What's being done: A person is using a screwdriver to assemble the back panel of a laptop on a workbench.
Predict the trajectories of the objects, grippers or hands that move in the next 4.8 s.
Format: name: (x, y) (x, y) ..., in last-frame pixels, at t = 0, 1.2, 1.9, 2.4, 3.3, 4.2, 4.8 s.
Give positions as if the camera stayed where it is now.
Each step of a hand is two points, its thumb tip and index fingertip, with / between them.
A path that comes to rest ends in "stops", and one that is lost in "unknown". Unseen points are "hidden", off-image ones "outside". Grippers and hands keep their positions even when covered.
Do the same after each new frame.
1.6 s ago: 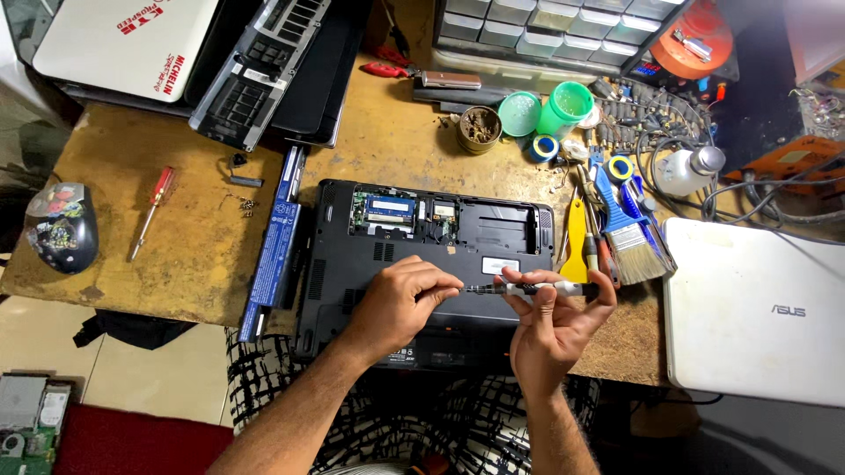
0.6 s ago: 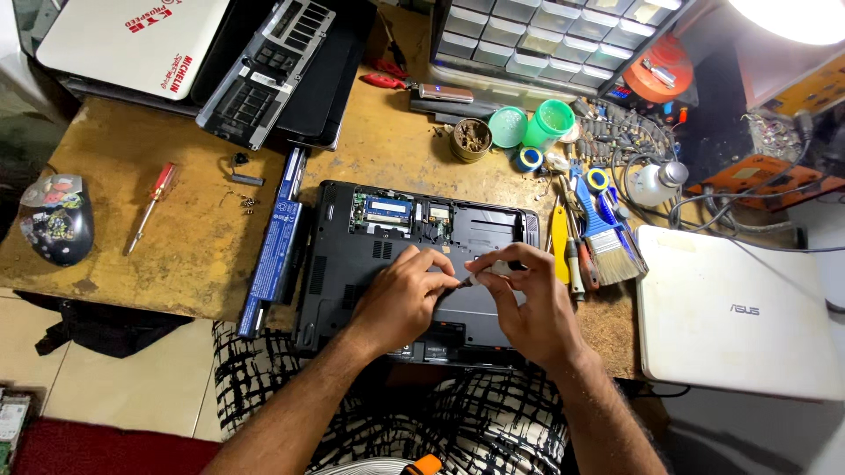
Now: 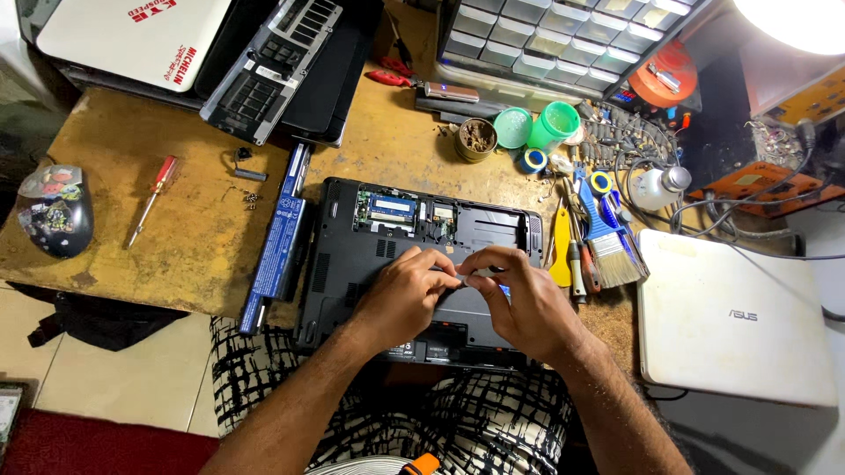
left hand: (440, 288)/(453, 297) (443, 286)/(456, 291) (485, 282)/(480, 274) (480, 284)/(472, 271) (482, 290)/(481, 273) (472, 320)/(469, 263) (479, 313)/(472, 254)
right hand: (479, 278)/(471, 258) (474, 282)/(485, 260) (479, 279)/(473, 259) (476, 286)/(467, 270) (477, 286)/(465, 264) (473, 284)/(462, 265) (477, 287)/(470, 277)

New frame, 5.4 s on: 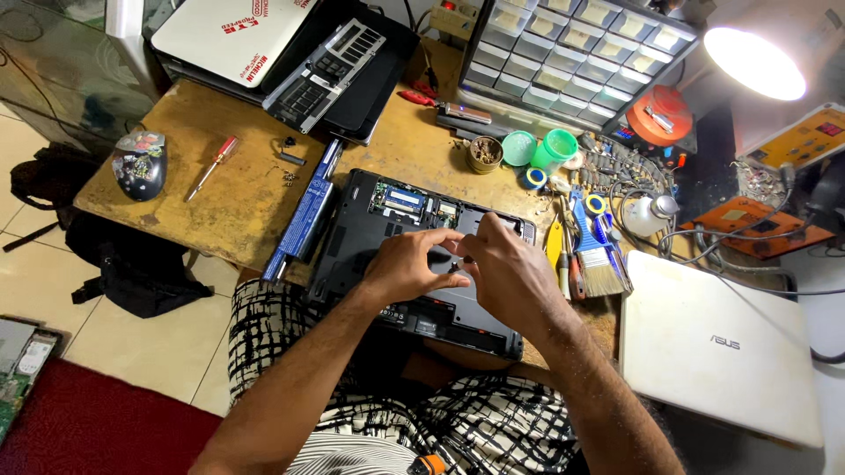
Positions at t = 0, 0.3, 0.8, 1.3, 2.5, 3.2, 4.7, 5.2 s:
silver and black precision screwdriver: (463, 260) (467, 253) (472, 242) (478, 230) (502, 233) (467, 211) hidden hidden
left hand: (468, 285)/(464, 239) (469, 287)/(462, 243) (469, 295)/(454, 257) (462, 289)/(462, 229) (339, 190)/(341, 204) (399, 224)/(407, 228) (360, 145)/(360, 144) (362, 150)/(364, 151)
right hand: (464, 267)/(463, 258) (471, 270)/(471, 262) (461, 258)/(464, 241) (471, 251)/(466, 212) (505, 239)/(545, 216) (465, 218)/(500, 196) (354, 132)/(344, 114) (354, 139)/(346, 118)

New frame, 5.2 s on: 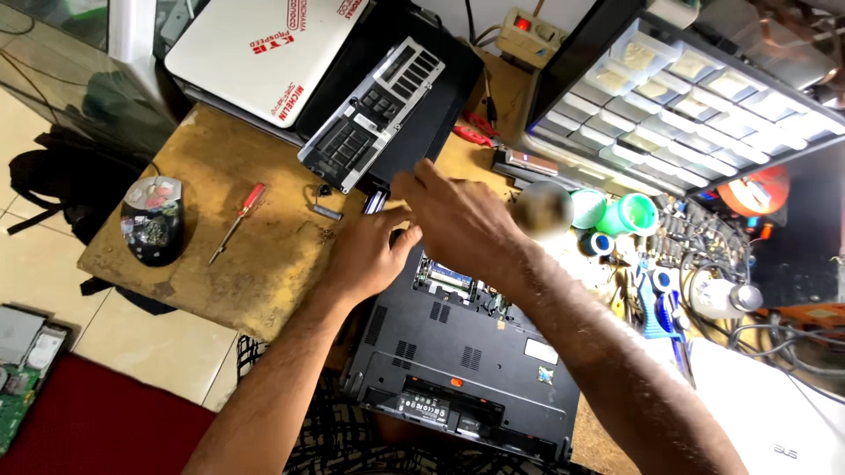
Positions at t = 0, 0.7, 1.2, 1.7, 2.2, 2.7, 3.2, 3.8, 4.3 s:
silver and black precision screwdriver: hidden hidden hidden hidden hidden hidden (541, 273) (581, 359) (592, 341)
left hand: (418, 230)/(419, 229) (304, 226)/(303, 219) (302, 222)/(300, 221) (321, 235)/(310, 240) (323, 235)/(311, 240) (323, 234)/(313, 239) (358, 269)/(363, 281) (504, 342)/(502, 346) (503, 323)/(502, 300)
right hand: (412, 222)/(405, 196) (411, 214)/(397, 188) (410, 225)/(398, 187) (415, 220)/(400, 194) (415, 220)/(398, 193) (416, 231)/(395, 202) (527, 280)/(567, 247) (589, 367)/(624, 363) (591, 348)/(629, 338)

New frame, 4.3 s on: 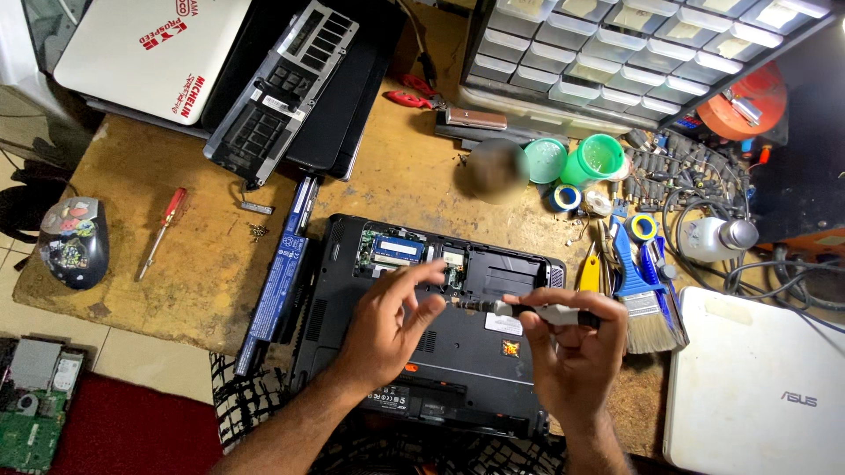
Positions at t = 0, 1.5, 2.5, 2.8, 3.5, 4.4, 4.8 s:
silver and black precision screwdriver: (531, 310) (494, 259) (483, 256) (473, 260) stops
left hand: (440, 301)/(442, 276) (429, 273)/(446, 240) (436, 278)/(460, 251) (464, 281)/(470, 244) (479, 266)/(483, 256) (437, 260)/(438, 258) (438, 275)/(439, 272)
right hand: (530, 318)/(570, 301) (481, 259)/(486, 243) (474, 260)/(473, 247) (481, 257)/(471, 249) (476, 260)/(472, 242) (457, 261)/(457, 240) (467, 262)/(459, 236)

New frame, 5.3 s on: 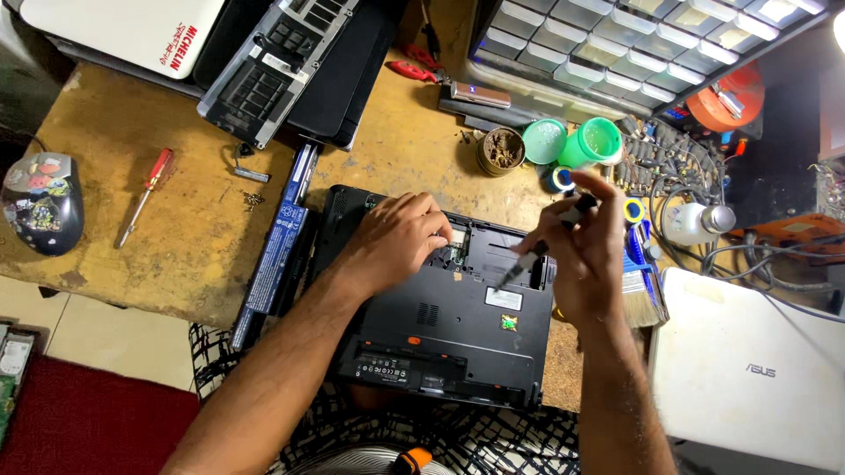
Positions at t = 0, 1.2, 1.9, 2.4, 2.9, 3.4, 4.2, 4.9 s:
silver and black precision screwdriver: (545, 241) hidden hidden hidden hidden hidden (542, 293) (537, 292)
left hand: (444, 242)/(438, 239) (448, 227)/(442, 230) (449, 230)/(451, 220) (451, 238)/(451, 220) (446, 237)/(449, 221) (449, 243)/(451, 223) (311, 225)/(312, 220) (253, 209)/(249, 208)
right hand: (542, 222)/(566, 180) (466, 258)/(460, 252) (462, 255)/(461, 247) (465, 261)/(460, 249) (470, 260)/(460, 254) (495, 273)/(475, 251) (547, 297)/(549, 292) (544, 293)/(546, 290)

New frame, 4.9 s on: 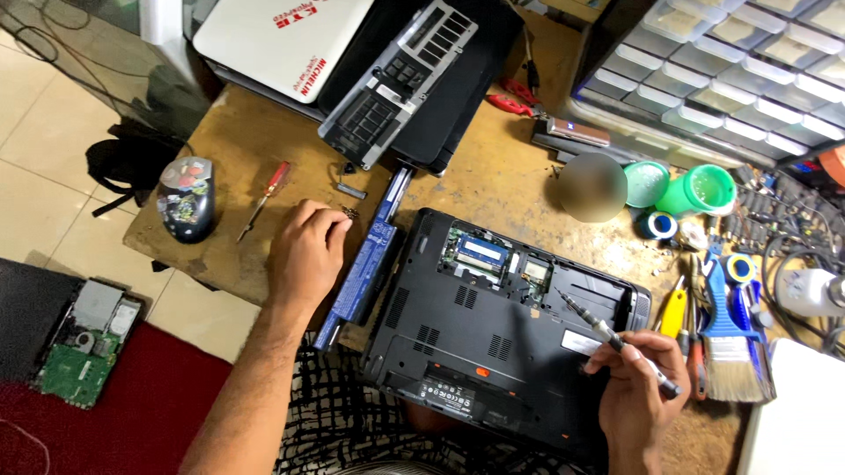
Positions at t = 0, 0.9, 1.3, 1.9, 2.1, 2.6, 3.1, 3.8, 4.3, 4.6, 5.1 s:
silver and black precision screwdriver: (621, 346) (583, 352) (584, 352) (716, 349) (761, 309) (719, 297) (729, 290) (717, 294) (708, 297) (688, 299) (694, 292)
left hand: (347, 223)/(343, 222) (510, 336)/(506, 332) (512, 335)/(504, 334) (596, 324)/(592, 320) (652, 302)/(649, 296) (623, 292)/(640, 295) (696, 295)/(688, 283) (699, 310)/(689, 291) (621, 316)/(621, 283) (542, 331)/(540, 328) (536, 337)/(535, 329)
right hand: (630, 348)/(632, 345) (602, 355)/(630, 353) (602, 357)/(630, 355) (708, 356)/(767, 357) (755, 306)/(800, 304) (712, 293)/(726, 280) (706, 288)/(736, 269) (703, 282)/(720, 264) (708, 283)/(712, 278) (708, 290)/(710, 281) (696, 279)/(700, 249)

